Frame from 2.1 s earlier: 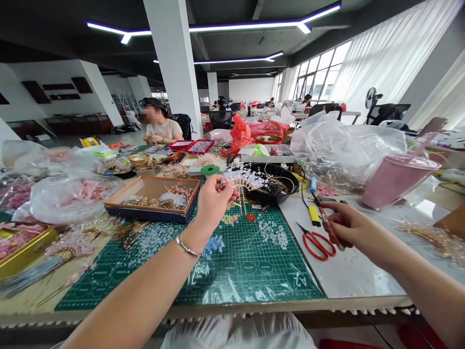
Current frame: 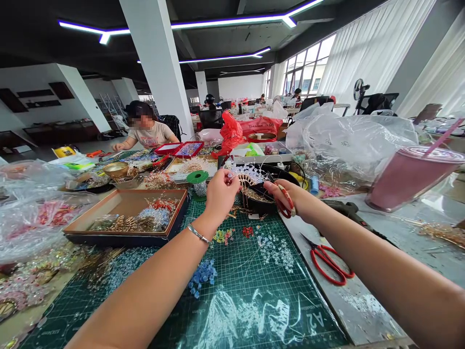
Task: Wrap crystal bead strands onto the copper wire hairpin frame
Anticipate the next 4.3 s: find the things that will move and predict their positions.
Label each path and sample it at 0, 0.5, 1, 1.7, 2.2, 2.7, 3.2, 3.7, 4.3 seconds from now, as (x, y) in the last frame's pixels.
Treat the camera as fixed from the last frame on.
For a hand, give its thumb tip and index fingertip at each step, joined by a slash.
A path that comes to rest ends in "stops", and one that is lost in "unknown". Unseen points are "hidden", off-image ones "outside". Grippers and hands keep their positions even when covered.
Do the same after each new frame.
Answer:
beaded copper fan hairpin: (247, 177) (246, 176) (280, 248) outside outside outside outside hidden hidden
red-handled wire cutters: (280, 199) (281, 197) (339, 269) stops
left hand: (238, 178)/(235, 179) (238, 177)/(235, 176) (261, 251)/(254, 245) outside outside outside unknown

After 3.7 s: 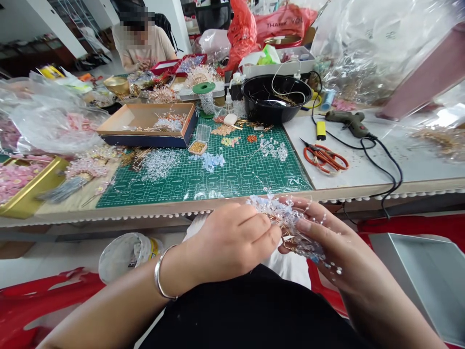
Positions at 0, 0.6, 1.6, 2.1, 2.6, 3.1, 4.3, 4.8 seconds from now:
beaded copper fan hairpin: (287, 221) (287, 224) (285, 218) (281, 228) (286, 218) (285, 224) (286, 239) (281, 242)
left hand: (267, 238)/(278, 232) (245, 210)/(246, 214) (244, 221)/(246, 224) (266, 190)/(272, 195) (247, 186)/(245, 181) (252, 212)/(266, 208) (267, 225)/(258, 229) (254, 228)/(252, 235)
right hand: (298, 219)/(287, 202) (303, 223)/(291, 206) (299, 234)/(300, 204) (291, 239)/(287, 212) (301, 233)/(299, 207) (289, 236)/(288, 208) (286, 242)/(281, 219) (283, 244)/(280, 220)

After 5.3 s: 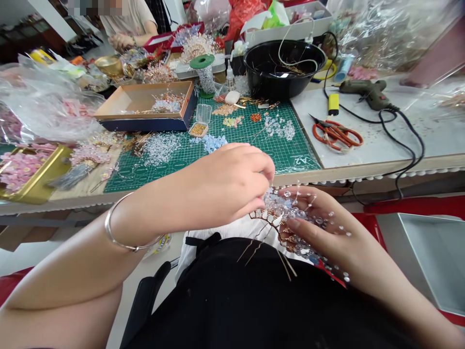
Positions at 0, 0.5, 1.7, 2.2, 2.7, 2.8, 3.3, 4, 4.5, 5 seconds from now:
beaded copper fan hairpin: (285, 213) (286, 215) (293, 218) (294, 217) (296, 219) (296, 218) (304, 191) (290, 167) (280, 167) (279, 170)
left hand: (267, 201)/(261, 205) (265, 202)/(260, 211) (263, 211)/(266, 214) (255, 208)/(260, 214) (268, 210)/(268, 221) (268, 212)/(269, 220) (282, 198)/(279, 205) (276, 184)/(271, 208) (268, 186)/(264, 212) (269, 184)/(263, 208)
right hand: (289, 217)/(285, 195) (289, 218)/(286, 195) (292, 228)/(288, 201) (293, 228)/(291, 200) (296, 229)/(292, 201) (297, 229)/(293, 201) (315, 210)/(321, 176) (291, 201)/(284, 204) (277, 182)/(283, 187) (285, 180)/(292, 187)

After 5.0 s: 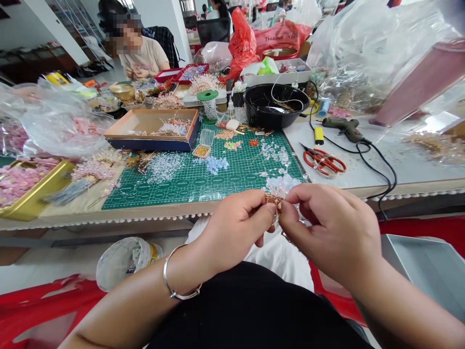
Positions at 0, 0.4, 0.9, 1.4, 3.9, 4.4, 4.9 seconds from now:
beaded copper fan hairpin: (282, 196) (283, 201) (283, 204) (292, 210) (254, 177) (265, 167) (264, 161)
left hand: (274, 207)/(271, 228) (275, 209)/(271, 229) (273, 207)/(270, 229) (275, 206)/(271, 227) (237, 176)/(241, 191) (252, 173)/(249, 186) (247, 166)/(246, 177)
right hand: (287, 204)/(293, 210) (293, 207)/(292, 205) (288, 204)/(294, 210) (307, 193)/(315, 202) (274, 246)/(266, 236) unknown

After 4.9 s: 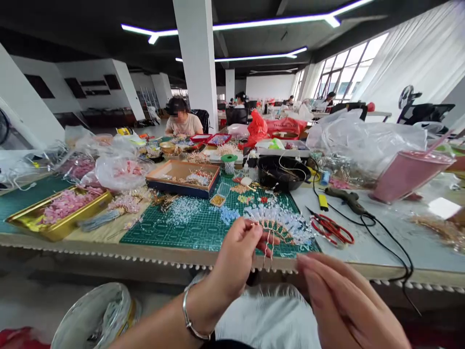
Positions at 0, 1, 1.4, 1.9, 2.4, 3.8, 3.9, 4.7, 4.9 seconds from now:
beaded copper fan hairpin: (275, 226) (281, 251) (285, 252) (287, 253) (288, 255) (286, 255) stops
left hand: (262, 228)/(261, 235) (276, 254)/(274, 262) (278, 256)/(276, 264) (279, 258)/(279, 266) (279, 261)/(281, 269) (278, 260)/(279, 269) stops
right hand: (305, 281)/(295, 265) (286, 271)/(283, 262) (292, 269)/(294, 271) (293, 270)/(297, 272) (295, 272)/(297, 273) (292, 273)/(297, 278) (292, 273)/(296, 279) (291, 271)/(295, 278) (290, 274)/(296, 289)

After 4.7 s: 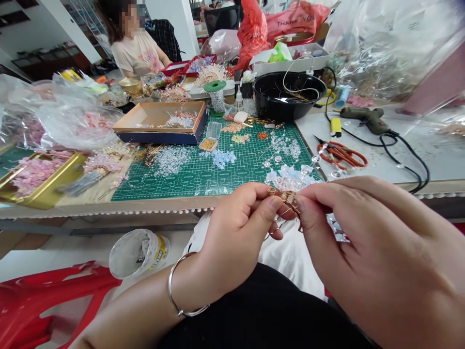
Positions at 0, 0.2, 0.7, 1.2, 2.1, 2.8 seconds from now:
beaded copper fan hairpin: (293, 188) (291, 189) (288, 188) (291, 189) (334, 248) (392, 314)
left hand: (282, 198)/(284, 209) (283, 198)/(283, 208) (285, 200)/(284, 211) (280, 203)/(286, 212) (303, 249)/(318, 253) (351, 297)/(335, 290)
right hand: (303, 206)/(308, 214) (303, 211)/(308, 227) (304, 208)/(289, 204) (294, 200)/(301, 199) (332, 166)/(316, 173) (341, 255)/(343, 256)

